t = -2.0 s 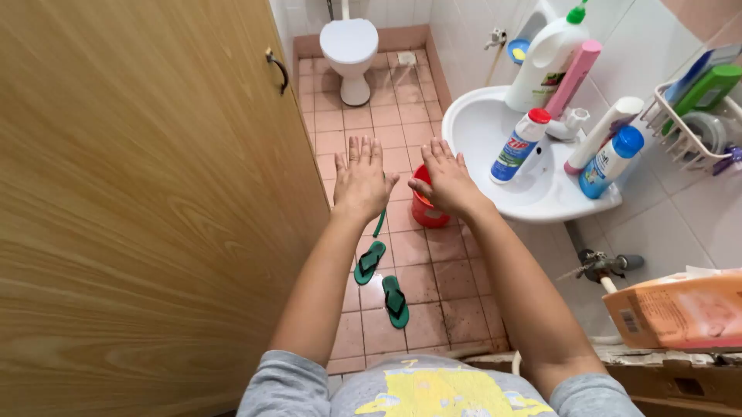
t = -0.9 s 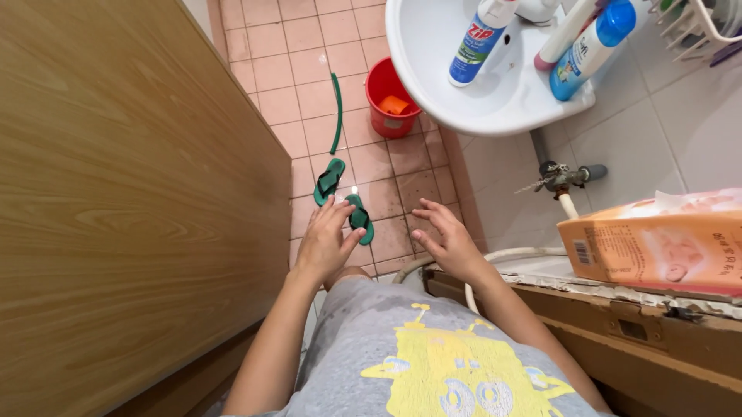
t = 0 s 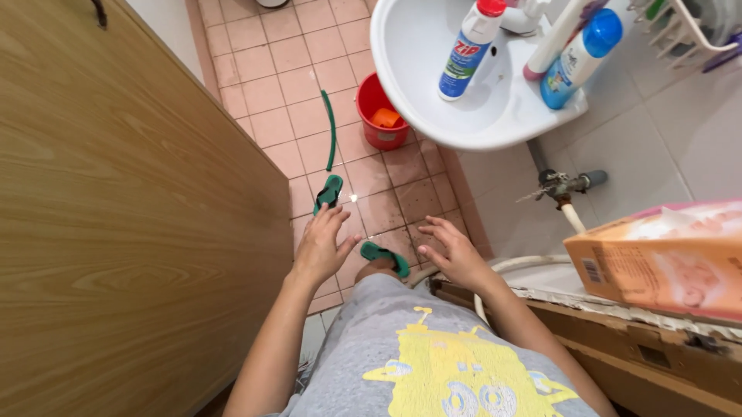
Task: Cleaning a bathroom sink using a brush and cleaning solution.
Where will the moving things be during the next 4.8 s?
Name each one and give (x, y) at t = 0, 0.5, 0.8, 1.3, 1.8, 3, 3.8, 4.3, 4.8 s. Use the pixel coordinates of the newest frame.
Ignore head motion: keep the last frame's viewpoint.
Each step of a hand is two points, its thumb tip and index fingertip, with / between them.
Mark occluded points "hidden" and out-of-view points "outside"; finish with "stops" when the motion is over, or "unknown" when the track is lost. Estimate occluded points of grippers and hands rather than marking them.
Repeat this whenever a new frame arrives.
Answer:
red plastic bucket: (383, 112) (383, 112) (383, 112) (383, 112) (383, 112) (383, 112) (383, 112) (435, 86) (427, 23)
left hand: (358, 238)/(346, 214) (255, 115)/(242, 94) (223, 45)/(208, 28) outside outside outside outside outside outside
right hand: (422, 250)/(421, 231) (364, 133)/(367, 120) (367, 44)/(374, 27) outside outside outside outside outside outside

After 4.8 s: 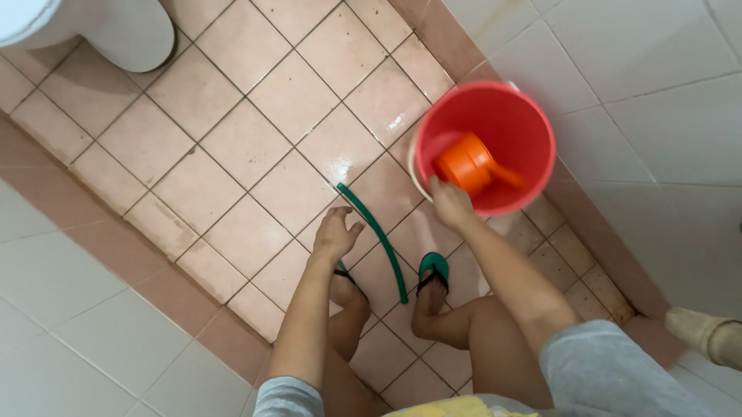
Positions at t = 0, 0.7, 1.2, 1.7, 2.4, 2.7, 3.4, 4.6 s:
red plastic bucket: (485, 149) outside stops
short green hose: (384, 237) (384, 237) (424, 287) (393, 234) (385, 97) (416, 109) (390, 92) (474, 118)
left hand: (362, 224)/(350, 210) (350, 240)/(336, 223) (346, 263)/(333, 231) (340, 259)/(325, 233) (293, 255)/(280, 232) (308, 230)/(285, 192) outside outside
right hand: (441, 199)/(435, 187) (390, 175)/(382, 161) (355, 235)/(358, 222) (350, 206)/(337, 191) (576, 161)/(574, 117) outside (686, 192)/(666, 190) outside

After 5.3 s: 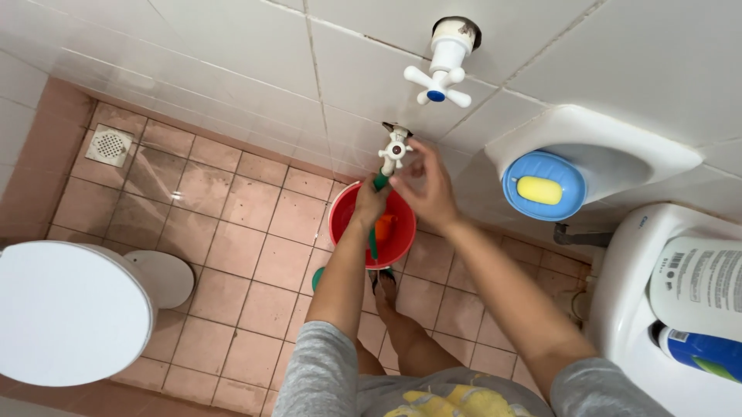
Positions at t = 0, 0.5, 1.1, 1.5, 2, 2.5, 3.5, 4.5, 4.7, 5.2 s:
short green hose: (373, 232) (386, 195) (387, 205) (391, 196) (392, 193) (394, 193) (375, 228) (382, 194) stops
small white tap handle: (397, 149) (397, 149) (397, 149) (397, 149) (397, 149) (397, 149) (397, 149) (380, 163) stops
left hand: (391, 183)/(389, 182) (387, 183)/(391, 172) (394, 207)/(390, 194) (395, 203)/(396, 188) (396, 211)/(392, 207) (398, 213)/(393, 214) (403, 202)/(401, 207) (316, 254)/(310, 240) (305, 272)/(300, 258) (290, 284)/(287, 269)
right hand: (393, 179)/(409, 142) (381, 182)/(383, 175) (380, 184)/(390, 187) (376, 193)/(385, 194) (375, 192)/(386, 197) (384, 179)/(389, 184) (380, 182)/(389, 188) (376, 178)/(383, 159) (374, 174)/(380, 157) (381, 172)/(382, 156)

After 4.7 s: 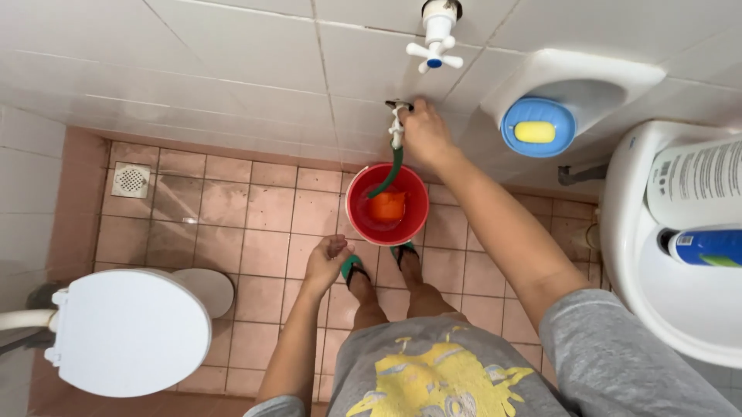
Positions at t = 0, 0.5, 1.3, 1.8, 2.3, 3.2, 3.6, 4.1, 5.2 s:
large white bottle with green pump: (697, 183) (697, 183) (697, 183) (697, 183) outside outside outside outside outside
pink bottle: hidden hidden hidden outside outside outside (652, 272) outside (154, 374)
small white tap handle: (400, 122) (402, 123) (476, 147) stops
left hand: (351, 247)/(342, 237) (340, 258)/(333, 247) (367, 249)/(362, 237) (571, 235)/(567, 215) outside outside (524, 408)/(508, 395) outside outside/(119, 411)
right hand: (399, 134)/(401, 117) (405, 131)/(402, 116) (438, 197)/(452, 175) (726, 272)/outside outside outside (622, 262)/(632, 229) (309, 406)/(301, 372) (190, 360)/(175, 337)

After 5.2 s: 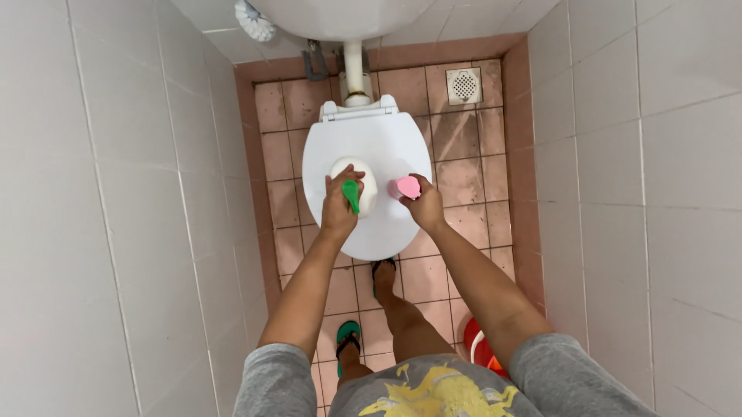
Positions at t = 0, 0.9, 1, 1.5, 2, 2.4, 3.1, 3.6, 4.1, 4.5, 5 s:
large white bottle with green pump: (351, 188) (347, 168) stops
pink bottle: (405, 188) (395, 168) stops
left hand: (361, 183)/(362, 180) (419, 282)/(422, 272) (440, 293)/(443, 284) outside outside outside outside outside outside outside outside
right hand: (399, 199)/(411, 173) (501, 291)/(508, 276) (523, 316)/(528, 301) outside outside outside outside outside outside outside outside

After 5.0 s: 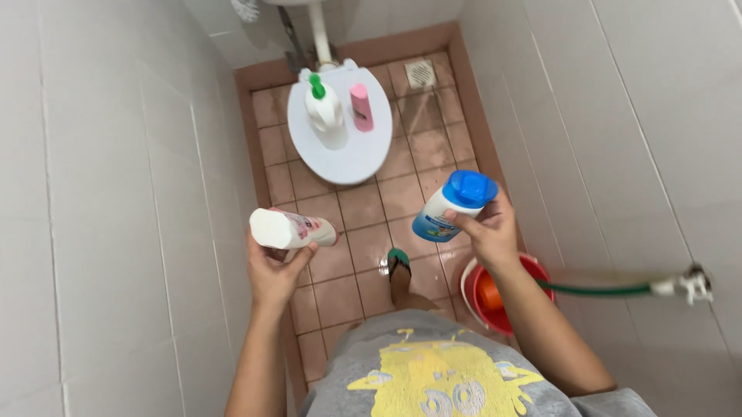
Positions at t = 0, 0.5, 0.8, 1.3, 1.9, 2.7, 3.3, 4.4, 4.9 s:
white bottle with pink cap: (291, 229) (297, 184) (311, 178) (328, 168) (323, 157) (315, 201) (315, 201) hidden hidden
blue and white shampoo bottle: (454, 206) (357, 148) (355, 142) (351, 124) (345, 120) (320, 173) (320, 173) (320, 173) hidden
black scrub brush with green tip: hidden hidden hidden hidden hidden outside outside (439, 195) outside
left hand: (311, 243)/(274, 215) (306, 190)/(284, 159) (317, 180)/(301, 154) (332, 173)/(318, 147) (336, 167)/(310, 146) (237, 101)/(223, 89) (212, 6)/outside (407, 219)/(427, 220) outside
right hand: (448, 213)/(466, 186) (356, 164)/(362, 143) (359, 155)/(369, 144) (356, 142)/(366, 133) (355, 155)/(370, 131) (361, 150)/(365, 143) (265, 81)/(267, 65) (422, 244)/(443, 228) outside

